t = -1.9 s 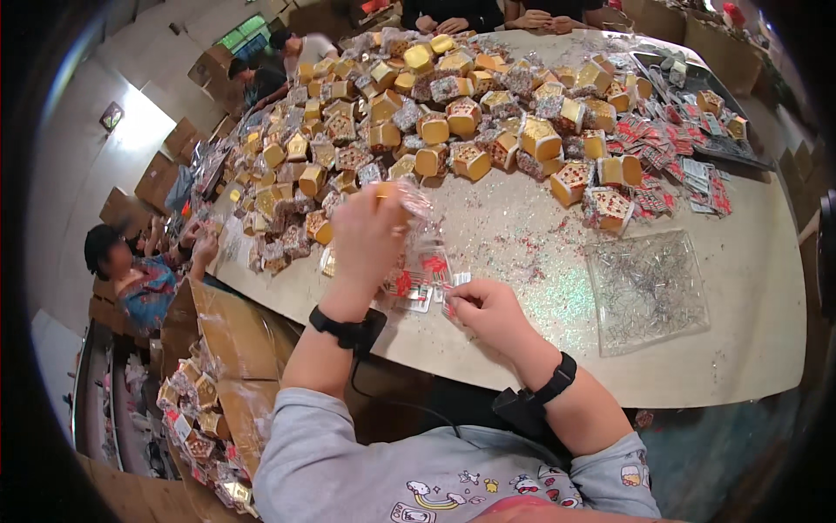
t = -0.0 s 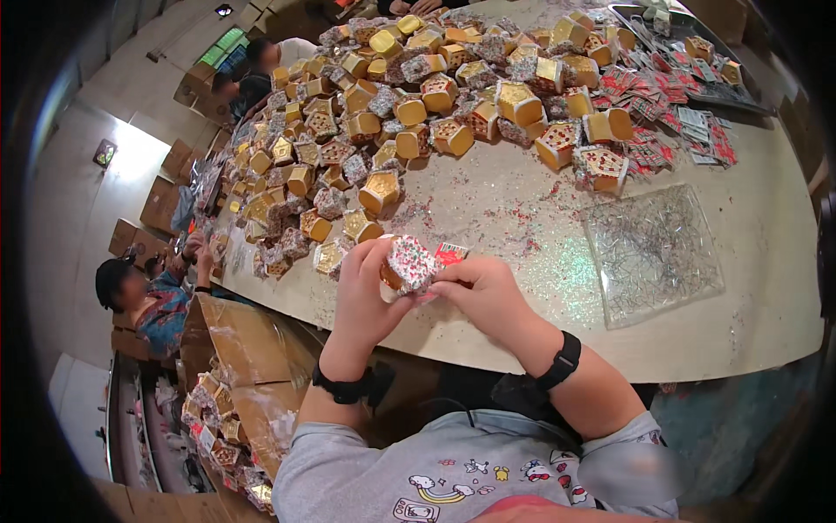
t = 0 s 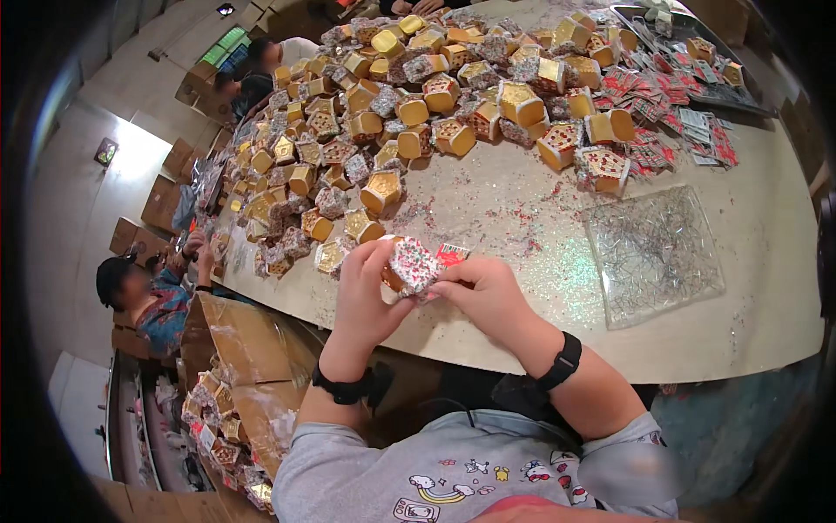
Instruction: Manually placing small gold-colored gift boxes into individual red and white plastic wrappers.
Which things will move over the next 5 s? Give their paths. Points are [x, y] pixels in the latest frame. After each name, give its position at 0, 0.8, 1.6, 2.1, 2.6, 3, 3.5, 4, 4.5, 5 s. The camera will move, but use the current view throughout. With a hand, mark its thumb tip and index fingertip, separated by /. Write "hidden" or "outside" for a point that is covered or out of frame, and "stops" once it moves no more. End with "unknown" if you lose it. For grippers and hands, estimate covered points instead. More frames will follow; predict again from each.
gold house-shaped box with sprinkled roof: [410, 265] [364, 262] [331, 257] [349, 261] stops
red and white tag: [426, 295] [408, 276] [378, 254] [382, 248] stops
red and white tag: [452, 256] [452, 256] [452, 256] [431, 254] [438, 252] [447, 259] [444, 257] [446, 261] [444, 260] [452, 257]
left hand: [411, 289]/[390, 240] [366, 284]/[342, 236] [363, 275]/[349, 235] [437, 273]/[430, 236] [450, 270]/[433, 232] [449, 279]/[437, 247] [447, 282]/[433, 240] [453, 286]/[440, 245] [448, 281]/[445, 246] [444, 297]/[438, 284]
right hand: [438, 287]/[436, 283] [436, 279]/[434, 284] [448, 272]/[449, 275] [474, 248]/[472, 256] [478, 251]/[477, 246] [623, 245]/[629, 228] [659, 252]/[662, 241] [677, 222]/[676, 219] [462, 253]/[456, 261] [447, 285]/[446, 298]

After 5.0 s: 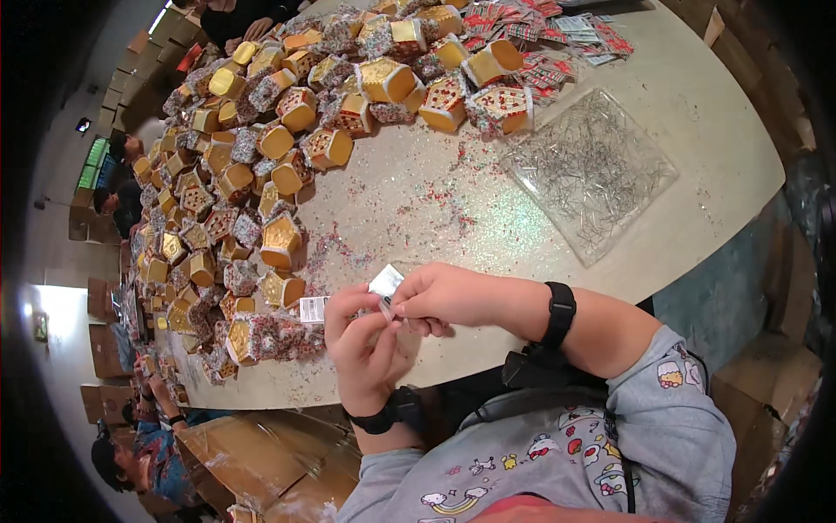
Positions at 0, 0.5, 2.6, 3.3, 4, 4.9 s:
red and white tag: [385, 284] [375, 293] [371, 292] [376, 301] [386, 290] [384, 311]
left hand: [399, 324]/[386, 314] [372, 318]/[365, 320] [386, 319]/[377, 317] [398, 309]/[387, 291] [398, 314]/[392, 313] [289, 228]/[280, 218]
right hand: [395, 311]/[402, 325] [389, 318]/[381, 305] [391, 303]/[374, 299] [404, 308]/[390, 314] [401, 301]/[392, 308] [401, 297]/[391, 298]

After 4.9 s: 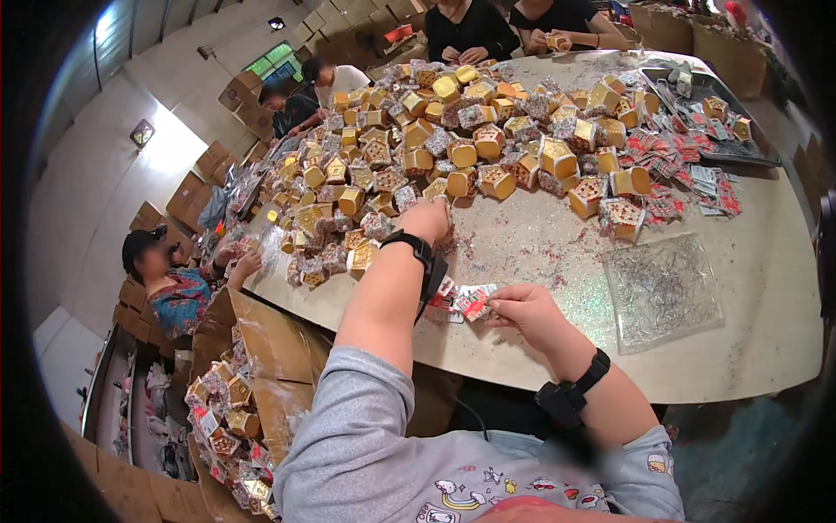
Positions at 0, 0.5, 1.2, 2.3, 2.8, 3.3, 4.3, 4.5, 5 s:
gold house-shaped box with sprinkled roof: [438, 218] [503, 225] [483, 250] [497, 262] [495, 262] [495, 264] [501, 263] stops
red and white tag: [475, 302] [475, 303] [490, 298] [503, 292] stops
left hand: [438, 217]/[435, 206] [495, 242]/[492, 204] [481, 273]/[475, 237] [475, 279]/[493, 250] [477, 285]/[491, 250] [474, 283]/[492, 252] [484, 284]/[494, 249] [484, 282]/[491, 247] [486, 285]/[496, 252]
right hand: [492, 302]/[483, 300] [492, 304]/[483, 304] [506, 295]/[502, 287] [521, 280]/[516, 278] [521, 278]/[518, 274] [524, 279]/[521, 273] [519, 280]/[517, 272] [517, 280]/[513, 274] [517, 283]/[517, 279]

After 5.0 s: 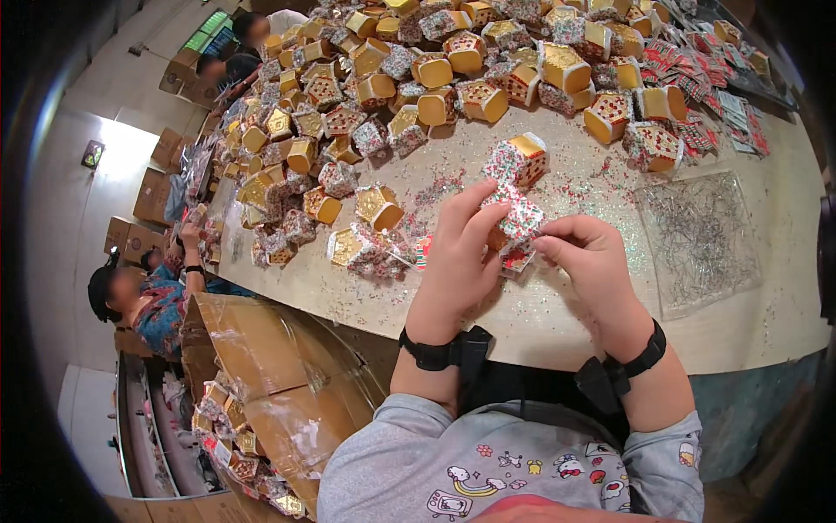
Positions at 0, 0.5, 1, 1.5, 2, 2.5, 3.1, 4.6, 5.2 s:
gold house-shaped box with sprinkled roof: [513, 218] [491, 203] [423, 177] stops
red and white tag: [517, 258] [510, 242] [464, 213] stops
red and white tag: hidden [503, 268] [503, 239] [486, 248] [485, 232] [481, 241] [475, 251] hidden hidden
left hand: [492, 243]/[504, 204] [480, 225]/[481, 184] [492, 252]/[497, 214] [498, 249]/[500, 230] [495, 245]/[502, 229] [495, 246]/[496, 239] [476, 227]/[477, 218] [508, 264]/[514, 248] [512, 272]/[511, 258]
right hand: [536, 242]/[534, 234] [540, 233]/[541, 225] [549, 220]/[544, 220] [542, 230]/[538, 231] [595, 227]/[593, 215] [718, 242]/[721, 227] [752, 218]/[747, 211] [522, 250]/[518, 247] [517, 255]/[511, 257]

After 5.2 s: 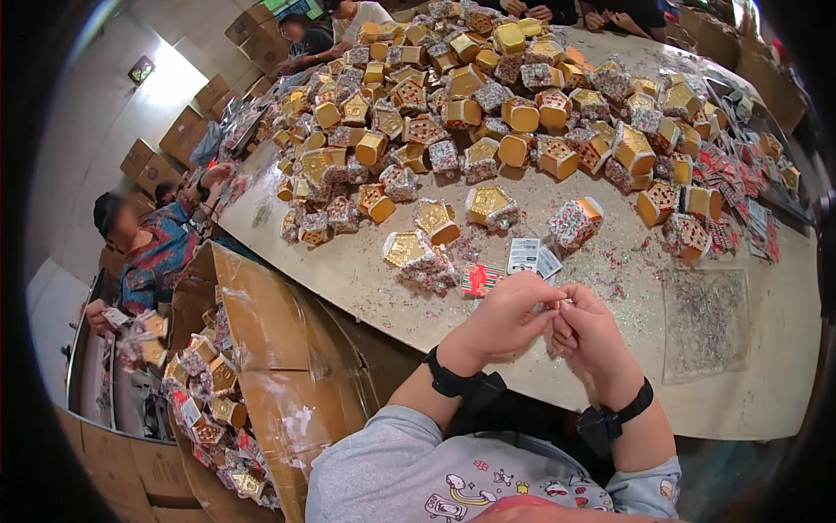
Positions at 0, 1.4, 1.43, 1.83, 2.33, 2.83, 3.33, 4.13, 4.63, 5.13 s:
gold house-shaped box with sprinkled roof: [435, 221] [435, 221] [435, 221] [435, 221] [435, 221] [435, 221] [435, 221] [439, 215] [491, 271] [509, 282]
red and white tag: hidden hidden hidden [554, 310] [546, 300] [540, 303] [535, 305] [532, 305] [538, 298] [551, 294]
left hand: [552, 314]/[558, 301] [542, 322]/[551, 311] [542, 322]/[551, 310] [546, 316]/[550, 307] [547, 310]/[556, 293] [545, 324]/[538, 318] [516, 290]/[513, 276] [445, 213]/[451, 167] [494, 297]/[498, 265] [502, 302]/[518, 287]
right hand: [560, 300]/[553, 300] [560, 311]/[558, 304] [560, 311]/[558, 303] [563, 306]/[557, 299] [556, 310]/[547, 306] [545, 326]/[536, 319] [549, 313]/[541, 308] [542, 316]/[537, 310] [543, 315]/[540, 307] [551, 311]/[549, 305]

